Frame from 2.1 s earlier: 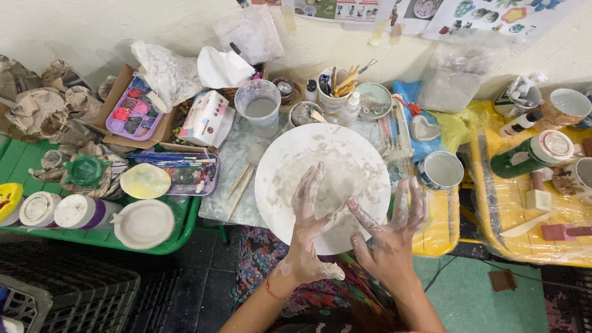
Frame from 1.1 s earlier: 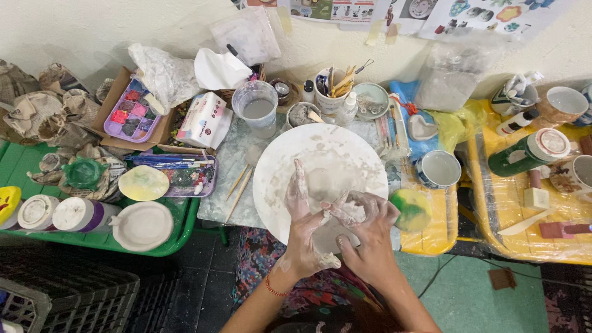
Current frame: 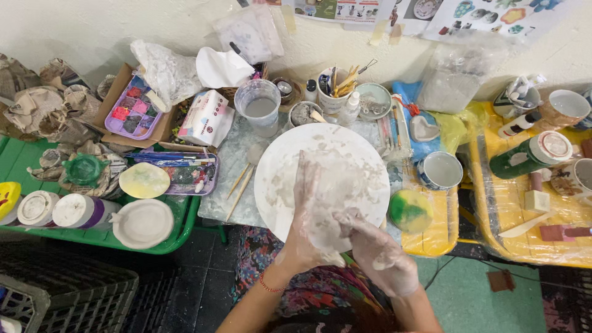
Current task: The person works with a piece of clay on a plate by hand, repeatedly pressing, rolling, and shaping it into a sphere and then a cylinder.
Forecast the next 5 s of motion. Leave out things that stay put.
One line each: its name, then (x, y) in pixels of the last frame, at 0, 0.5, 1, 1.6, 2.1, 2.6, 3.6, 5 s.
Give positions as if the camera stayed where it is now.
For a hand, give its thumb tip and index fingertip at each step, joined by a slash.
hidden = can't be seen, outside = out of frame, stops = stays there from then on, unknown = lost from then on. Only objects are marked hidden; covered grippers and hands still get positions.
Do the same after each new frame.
left hand: (356, 244)/(317, 169) (341, 270)/(320, 165) (347, 267)/(320, 161) (348, 256)/(318, 158) (346, 257)/(318, 157) (349, 258)/(315, 157) (348, 255)/(314, 157) (309, 202)/(266, 192)
right hand: (383, 264)/(346, 221) (369, 279)/(328, 248) (358, 283)/(330, 254) (355, 282)/(335, 257) (355, 280)/(339, 255) (359, 271)/(341, 257) (367, 271)/(348, 255) (368, 278)/(333, 209)

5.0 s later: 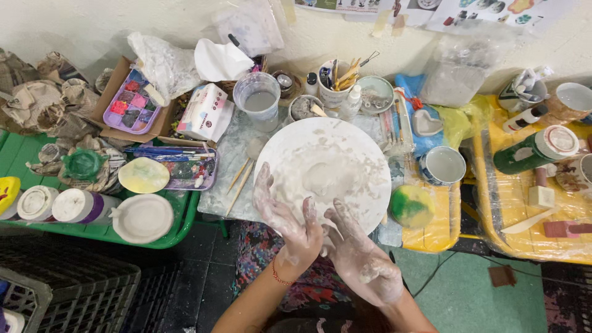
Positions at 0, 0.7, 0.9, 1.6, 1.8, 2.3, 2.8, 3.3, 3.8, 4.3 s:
left hand: (309, 198)/(264, 188) (316, 194)/(282, 208) (316, 194)/(296, 203) (320, 210)/(322, 198) (314, 196)/(261, 197) (289, 191)/(255, 167) (292, 193)/(258, 167) (295, 196)/(257, 167) stops
right hand: (368, 274)/(333, 204) (347, 264)/(323, 208) (352, 253)/(326, 200) (343, 251)/(323, 199) (355, 252)/(330, 200) (325, 208)/(318, 175) (318, 200)/(321, 166) (320, 209)/(318, 173) (316, 204)/(317, 173) (313, 206)/(318, 167)

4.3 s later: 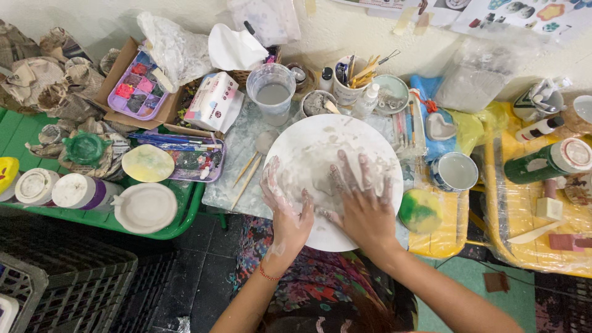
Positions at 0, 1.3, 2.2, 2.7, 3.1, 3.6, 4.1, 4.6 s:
left hand: (308, 197)/(273, 163) (309, 200)/(272, 167) (308, 201)/(278, 166) (311, 201)/(282, 168) (309, 206)/(276, 170) (296, 219)/(281, 182) (308, 210)/(290, 177) (306, 205)/(289, 169)
right hand: (323, 207)/(332, 167) (319, 215)/(340, 170) (328, 211)/(341, 172) (333, 215)/(348, 186) (319, 226)/(336, 192) (337, 214)/(347, 184) (341, 216)/(346, 185) (342, 212)/(352, 179)

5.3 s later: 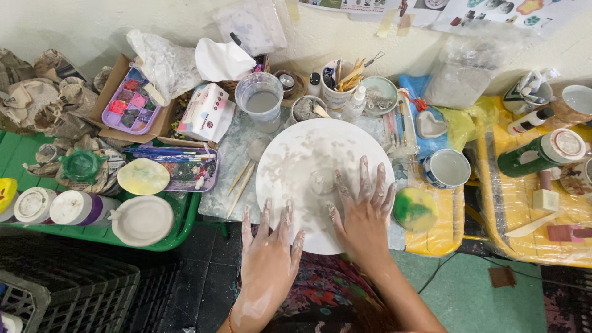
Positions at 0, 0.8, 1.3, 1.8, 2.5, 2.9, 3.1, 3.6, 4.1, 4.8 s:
left hand: (302, 235)/(287, 203) (306, 229)/(296, 200) (317, 244)/(305, 213) (304, 241)/(298, 219) (298, 211)/(283, 179) (302, 221)/(293, 198) (302, 223)/(290, 192) (303, 218)/(290, 186) (308, 217)/(295, 184) (332, 253)/(329, 237)
right hand: (329, 207)/(337, 172) (323, 214)/(322, 182) (328, 207)/(337, 173) (319, 215)/(320, 181) (327, 215)/(339, 178) (315, 223)/(317, 187) (323, 216)/(329, 180) (329, 220)/(341, 182) (326, 204)/(334, 169) (335, 220)/(332, 185)

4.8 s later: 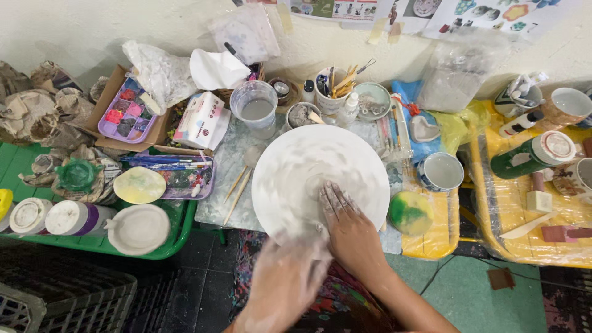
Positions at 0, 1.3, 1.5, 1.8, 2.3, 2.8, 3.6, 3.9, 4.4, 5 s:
left hand: (327, 259)/(324, 242) (305, 237)/(307, 210) (293, 209)/(278, 180) (314, 255)/(306, 237) (310, 258)/(301, 246) (305, 233)/(288, 208) (322, 270)/(321, 245) (291, 186)/(283, 158) (296, 182)/(290, 154) (297, 176)/(292, 150)
right hand: (331, 226)/(327, 191) (320, 226)/(327, 196) (324, 229)/(328, 196) (319, 232)/(326, 196) (323, 229)/(328, 194) (325, 229)/(331, 193) (322, 227)/(327, 194) stops

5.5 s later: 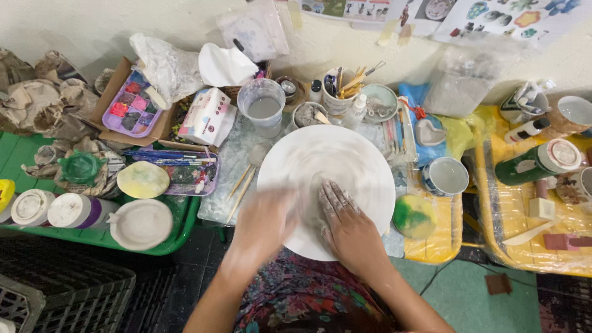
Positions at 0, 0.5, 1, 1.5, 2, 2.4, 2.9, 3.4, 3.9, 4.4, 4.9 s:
left hand: (303, 211)/(302, 190) (298, 220)/(295, 201) (289, 236)/(284, 233) (293, 215)/(287, 204) (302, 175)/(301, 147) (290, 188)/(289, 164) (292, 196)/(285, 167) (292, 199)/(284, 168) (291, 198)/(284, 170) (290, 203)/(285, 171) (290, 205)/(284, 173)
right hand: (322, 224)/(326, 191) (322, 226)/(325, 191) (320, 230)/(326, 200) (323, 225)/(329, 192) (325, 228)/(330, 192) (311, 220)/(318, 187) (303, 227)/(315, 190) (308, 226)/(314, 190) (311, 224)/(321, 183) (307, 225)/(322, 186) (305, 223)/(316, 183)

